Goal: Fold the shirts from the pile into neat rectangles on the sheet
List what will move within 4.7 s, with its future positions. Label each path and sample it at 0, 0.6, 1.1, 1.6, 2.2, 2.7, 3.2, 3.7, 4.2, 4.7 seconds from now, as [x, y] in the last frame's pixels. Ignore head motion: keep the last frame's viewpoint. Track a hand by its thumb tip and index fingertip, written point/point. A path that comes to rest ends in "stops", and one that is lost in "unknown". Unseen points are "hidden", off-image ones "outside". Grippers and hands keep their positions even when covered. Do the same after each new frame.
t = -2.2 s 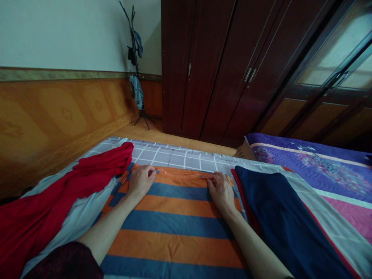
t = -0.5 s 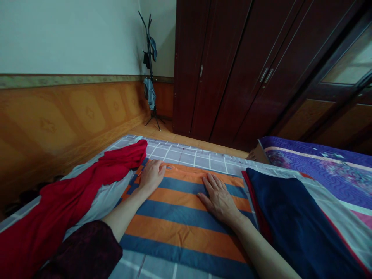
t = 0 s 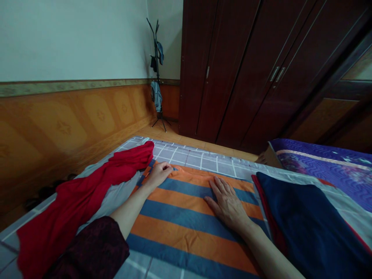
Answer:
left hand: [171, 168]/[171, 171] [173, 165]/[174, 167] [174, 169]/[175, 172] [173, 169]/[173, 170] [166, 167]/[169, 168] [179, 178]/[181, 169] [170, 210]/[175, 188] [154, 202]/[156, 186] [118, 213]/[115, 220] [181, 212]/[185, 192]

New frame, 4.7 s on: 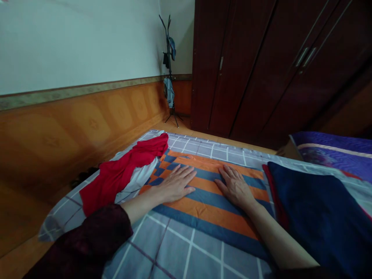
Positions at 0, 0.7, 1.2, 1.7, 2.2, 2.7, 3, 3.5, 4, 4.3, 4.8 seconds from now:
orange and blue striped shirt: [203, 195] [197, 190] [200, 193] [198, 193] stops
left hand: [193, 189]/[196, 174] [189, 183]/[193, 172] [189, 183]/[192, 172] [189, 183]/[192, 171] [189, 183]/[192, 172] [189, 183]/[192, 172] [192, 189]/[197, 176] [184, 178]/[186, 166] [189, 186]/[193, 173] [189, 184]/[192, 171] [175, 174]/[178, 162]
right hand: [218, 179]/[220, 168] [217, 189]/[227, 176] [240, 185]/[243, 181] unknown

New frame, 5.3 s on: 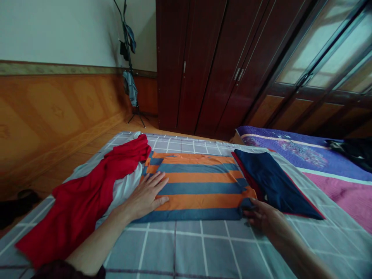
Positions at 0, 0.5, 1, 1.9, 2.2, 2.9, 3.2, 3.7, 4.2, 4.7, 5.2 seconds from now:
orange and blue striped shirt: [193, 186] [188, 185] [170, 180] [172, 182] [170, 185] [208, 199] [208, 198] [206, 195] [206, 195] [206, 195] [212, 196]
left hand: [165, 196]/[168, 178] [149, 169]/[151, 164] [148, 168]/[150, 168] [152, 187]/[151, 168] [144, 190]/[144, 175] [195, 228]/[192, 200] [167, 169]/[167, 169] [166, 171]/[167, 172] [166, 170]/[165, 172] [161, 172]/[160, 174] [198, 177]/[200, 172]
right hand: [248, 201]/[249, 200] [239, 190]/[240, 187] [143, 199]/[136, 195] [205, 207]/[200, 210] [203, 217]/[200, 219] [254, 201]/[250, 202] [231, 245]/[224, 242] [218, 238]/[206, 236] [213, 238]/[205, 238] [211, 239]/[205, 241] [217, 245]/[213, 246]

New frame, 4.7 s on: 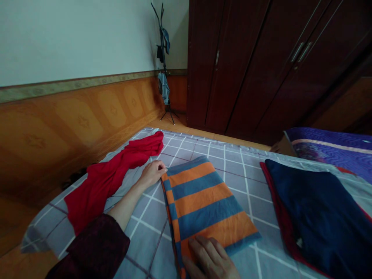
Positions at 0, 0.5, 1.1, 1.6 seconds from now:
left hand: [165, 169]/[165, 171] [196, 184]/[201, 179] [231, 209]/[237, 193] [212, 188]/[210, 170]
right hand: [192, 260]/[185, 258] [193, 270]/[190, 269] [222, 228]/[218, 229] [214, 227]/[226, 202]

